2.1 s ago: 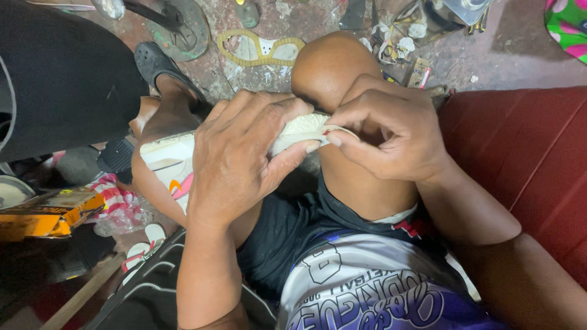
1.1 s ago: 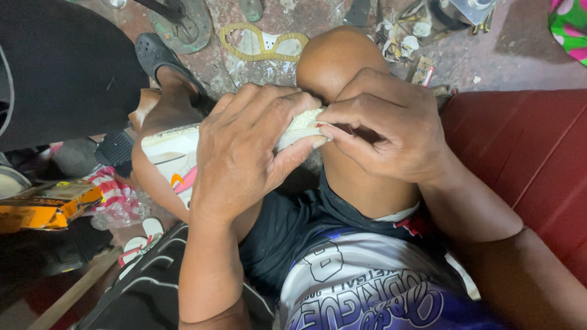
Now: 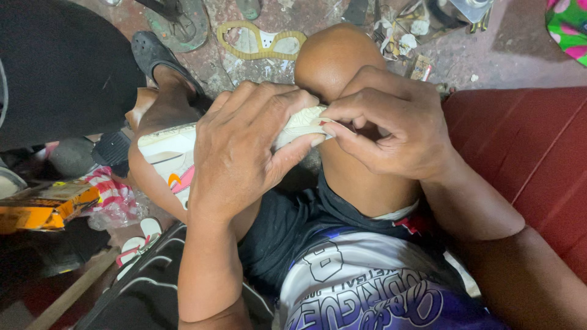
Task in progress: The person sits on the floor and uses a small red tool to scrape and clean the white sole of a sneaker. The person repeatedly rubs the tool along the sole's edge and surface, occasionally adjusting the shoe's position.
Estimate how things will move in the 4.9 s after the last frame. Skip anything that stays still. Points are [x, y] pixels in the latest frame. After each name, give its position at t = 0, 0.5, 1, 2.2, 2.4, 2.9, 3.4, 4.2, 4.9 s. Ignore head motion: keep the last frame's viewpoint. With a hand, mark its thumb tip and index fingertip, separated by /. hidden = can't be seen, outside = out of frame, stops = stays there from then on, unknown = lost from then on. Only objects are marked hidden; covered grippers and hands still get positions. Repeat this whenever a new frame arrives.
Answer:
white sneaker: [286, 134] [286, 136] [286, 137] [285, 138] [286, 137] [287, 137] [284, 137] [280, 141] [278, 144]
left hand: [322, 140]/[307, 97] [319, 142]/[306, 100] [320, 141]/[304, 99] [321, 143]/[306, 101] [321, 144]/[306, 100] [320, 142]/[307, 98] [320, 142]/[304, 100] [312, 143]/[293, 107] [312, 145]/[293, 108]
right hand: [323, 126]/[328, 116] [322, 125]/[325, 115] [319, 126]/[324, 117] [327, 121]/[331, 111] [328, 128]/[332, 119] [322, 125]/[325, 118] [338, 126]/[342, 115] [322, 127]/[323, 120] [327, 119]/[329, 109]

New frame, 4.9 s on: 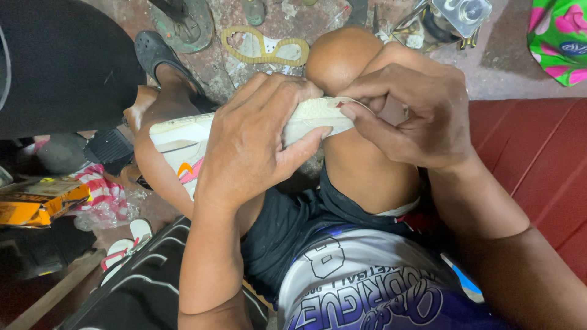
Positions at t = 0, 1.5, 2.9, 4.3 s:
small red sandpaper strip: [348, 103] [333, 118] [355, 86] [325, 143]
right hand: [340, 107]/[343, 95] [328, 121]/[330, 108] [336, 115]/[337, 75] [323, 129]/[307, 95]

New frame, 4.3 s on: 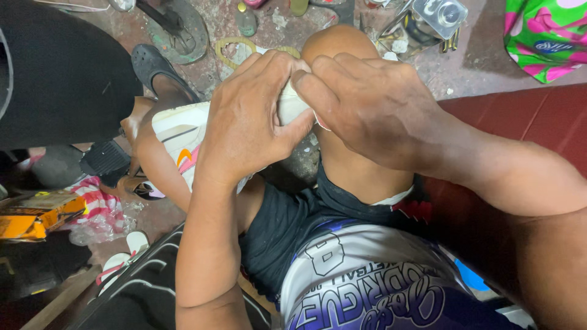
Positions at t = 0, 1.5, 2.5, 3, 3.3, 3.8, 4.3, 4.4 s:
white sneaker: [286, 110] [287, 138] [287, 164] [289, 173] [290, 177] [289, 181] stops
left hand: [311, 115]/[297, 70] [301, 145]/[279, 111] [265, 152]/[259, 135] [254, 139]/[258, 130] [264, 149]/[257, 141] [254, 145]/[262, 139] [278, 155]/[265, 143] [266, 158]/[263, 142]
right hand: [318, 111]/[301, 76] [300, 131]/[289, 90] [281, 153]/[273, 119] [284, 152]/[276, 122] [286, 156]/[276, 127] [286, 161]/[277, 134] stops

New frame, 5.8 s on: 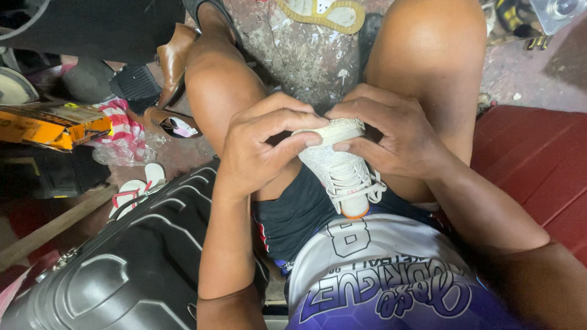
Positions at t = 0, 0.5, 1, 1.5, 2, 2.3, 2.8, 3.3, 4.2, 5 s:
white sneaker: [338, 167] [336, 167] [343, 172] [344, 167] [343, 122] [355, 121] [352, 120] [365, 95] [349, 97] [350, 101]
left hand: [315, 138]/[316, 121] [326, 136]/[313, 126] [332, 136]/[315, 127] [317, 147]/[313, 125] [347, 135]/[349, 89] [388, 102]/[398, 47] [388, 85]/[397, 40] [415, 108]/[411, 53] [406, 109]/[397, 44] [403, 120]/[389, 61]
right hand: [338, 146]/[333, 113] [333, 145]/[327, 111] [327, 153]/[327, 118] [337, 149]/[332, 115] [379, 120]/[387, 91] [401, 87]/[420, 69] [404, 76]/[418, 64] [436, 90]/[426, 65] [421, 77]/[418, 70] [419, 104]/[415, 75]

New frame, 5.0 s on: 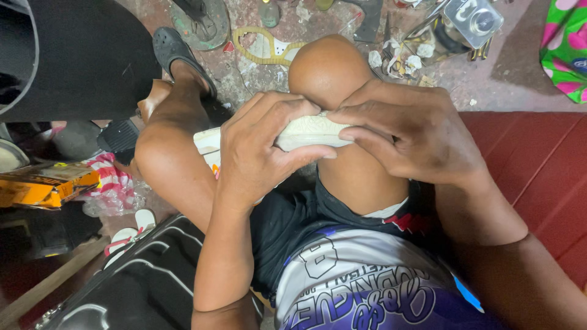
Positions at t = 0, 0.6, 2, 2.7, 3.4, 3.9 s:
white sneaker: [286, 143] [157, 116] hidden [157, 149] [294, 158] [334, 127]
small red sandpaper strip: hidden hidden hidden outside [422, 63] [387, 112]
left hand: [335, 152]/[309, 107] [35, 106]/[68, 55] unknown
right hand: [346, 137]/[335, 115] [338, 95]/[333, 71] [230, 144]/[229, 142] [261, 3]/outside [423, 67]/[418, 61] [390, 120]/[392, 108]

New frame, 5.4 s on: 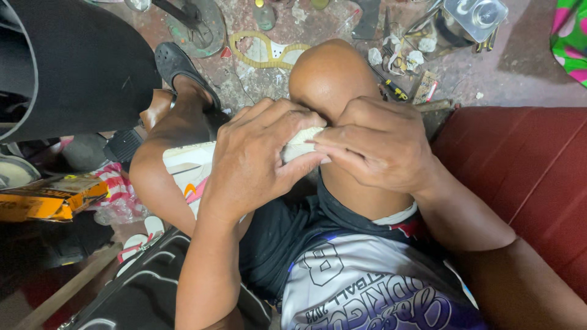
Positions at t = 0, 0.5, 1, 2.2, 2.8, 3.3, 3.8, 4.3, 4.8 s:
small red sandpaper strip: [316, 143] [353, 130] [352, 139] [331, 146] [341, 138] [339, 140] [331, 142] [312, 144] [343, 143]
right hand: [326, 144]/[328, 133] [354, 154]/[348, 121] [351, 144]/[353, 134] [333, 150]/[333, 141] [340, 143]/[338, 132] [338, 147]/[340, 135] [330, 144]/[332, 137] [319, 145]/[322, 136] [342, 148]/[345, 137]

